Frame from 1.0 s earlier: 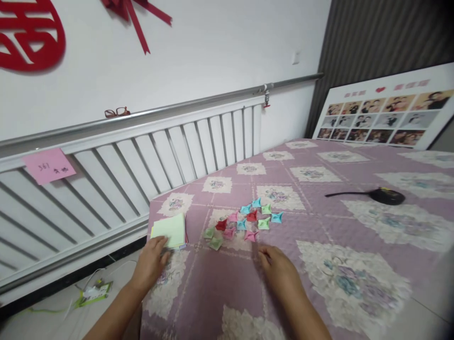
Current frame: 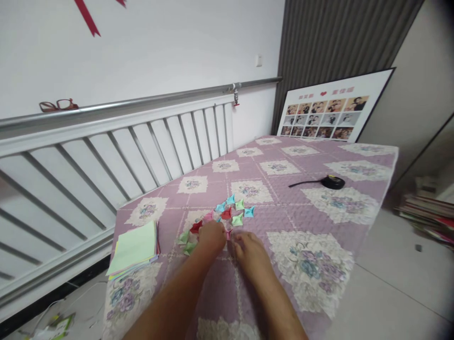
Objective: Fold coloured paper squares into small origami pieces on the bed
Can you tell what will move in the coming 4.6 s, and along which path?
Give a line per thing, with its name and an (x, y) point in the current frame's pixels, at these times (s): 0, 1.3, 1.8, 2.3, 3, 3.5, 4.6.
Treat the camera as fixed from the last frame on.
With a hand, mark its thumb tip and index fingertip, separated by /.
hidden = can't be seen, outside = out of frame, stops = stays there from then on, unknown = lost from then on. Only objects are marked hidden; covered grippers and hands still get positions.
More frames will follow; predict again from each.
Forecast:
light green paper sheet: (134, 246) (134, 246) (134, 246) (134, 246) (134, 246) (135, 241) (161, 277)
right hand: (238, 243)/(234, 239) (236, 243)/(232, 238) (238, 243)/(234, 238) (237, 243)/(233, 239) (226, 245)/(222, 243) (215, 253)/(213, 253) (211, 267)/(205, 260)

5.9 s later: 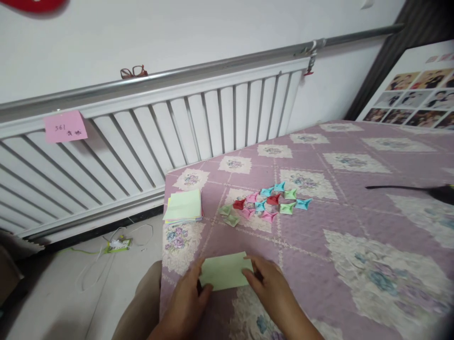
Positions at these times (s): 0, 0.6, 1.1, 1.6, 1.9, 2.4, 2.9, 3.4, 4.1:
left hand: (206, 285)/(204, 256) outside/(229, 284) outside/(232, 288) (220, 337)/(232, 287) (206, 333)/(217, 287) (196, 304)/(203, 290) (199, 297)/(205, 283) (207, 284)/(212, 277) (205, 278)/(213, 278)
right hand: (245, 269)/(242, 262) (245, 266)/(243, 249) (247, 267)/(242, 247) (224, 280)/(217, 282) (230, 282)/(227, 284) (257, 272)/(260, 277) (220, 288)/(221, 285) (225, 288)/(225, 285) (235, 282)/(234, 285)

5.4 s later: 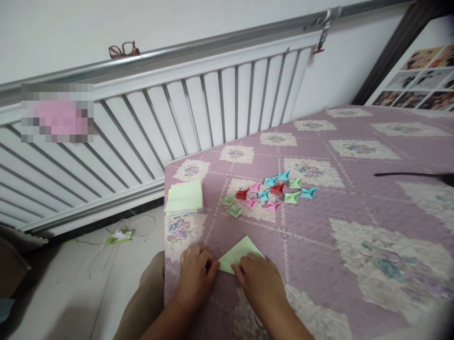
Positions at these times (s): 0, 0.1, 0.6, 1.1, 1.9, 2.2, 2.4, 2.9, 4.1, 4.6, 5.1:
left hand: (215, 261)/(212, 267) (214, 261)/(211, 267) (214, 261)/(212, 267) (216, 275)/(222, 273) (213, 274)/(212, 279) (213, 270)/(212, 276) (213, 269)/(211, 275) (214, 268)/(211, 273) (228, 286)/(231, 279) (210, 287)/(219, 278) (209, 284)/(216, 277)
right hand: (237, 262)/(242, 271) (237, 262)/(241, 271) (237, 264)/(242, 273) (237, 280)/(233, 278) (239, 272)/(241, 280) (239, 269)/(241, 277) (238, 267)/(241, 274) (238, 265)/(242, 273) (237, 282)/(234, 281) (244, 287)/(240, 281) (244, 284)/(246, 287)

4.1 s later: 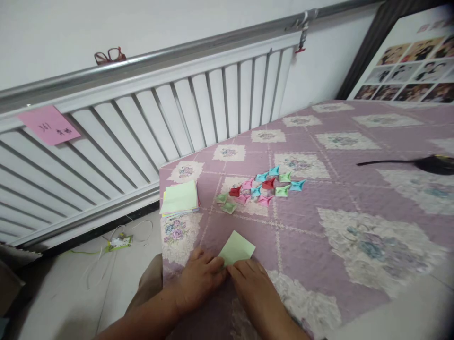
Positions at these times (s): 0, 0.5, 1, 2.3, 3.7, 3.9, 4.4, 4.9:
light green paper sheet: (236, 249) (234, 255) (233, 255) (219, 246) (229, 254) (229, 255) (231, 253) (232, 252)
left hand: (225, 281)/(227, 274) (207, 283)/(216, 274) (206, 281)/(213, 274) (196, 227)/(200, 226) (221, 286)/(225, 263) (218, 282)/(225, 265) (221, 280)/(226, 267) (216, 265)/(222, 266)
right hand: (233, 277)/(230, 275) (239, 281)/(235, 275) (240, 278)/(242, 280) (233, 247)/(234, 253) (235, 272)/(232, 269) (234, 271)/(233, 270) (233, 270)/(233, 271) (234, 277)/(232, 268)

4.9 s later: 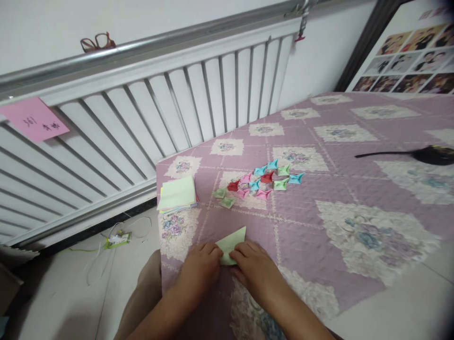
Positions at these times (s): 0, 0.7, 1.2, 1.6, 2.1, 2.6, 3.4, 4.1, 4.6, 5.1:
left hand: (215, 259)/(221, 259) (210, 256)/(218, 256) (211, 247)/(210, 251) (211, 243)/(209, 248) (211, 243)/(208, 247) (212, 243)/(211, 244) (216, 264)/(230, 255) (199, 256)/(213, 249) (203, 253)/(213, 247) (202, 254)/(215, 249)
right hand: (233, 270)/(231, 262) (235, 261)/(235, 265) (233, 255)/(234, 260) (234, 252)/(238, 260) (234, 250)/(238, 259) (235, 252)/(239, 257) (236, 268)/(232, 260) (246, 275)/(236, 261) (236, 260)/(243, 259) (242, 264)/(246, 248)

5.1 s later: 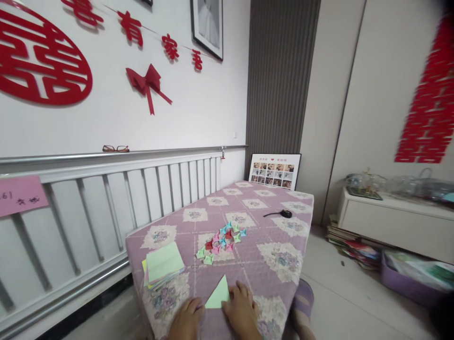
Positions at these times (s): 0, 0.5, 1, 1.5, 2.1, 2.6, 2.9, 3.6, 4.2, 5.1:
light green paper sheet: (219, 295) (217, 293) (220, 289) (221, 289) (224, 291) (226, 298) (229, 327) outside outside outside
left hand: (198, 317)/(206, 308) (195, 317)/(206, 308) (209, 299)/(206, 289) (219, 303)/(210, 291) (223, 305)/(215, 294) unknown
right hand: (231, 304)/(229, 291) (225, 301)/(227, 284) (222, 300)/(228, 277) (225, 301)/(227, 276) (232, 302)/(234, 276) (234, 311)/(234, 281) outside outside outside outside

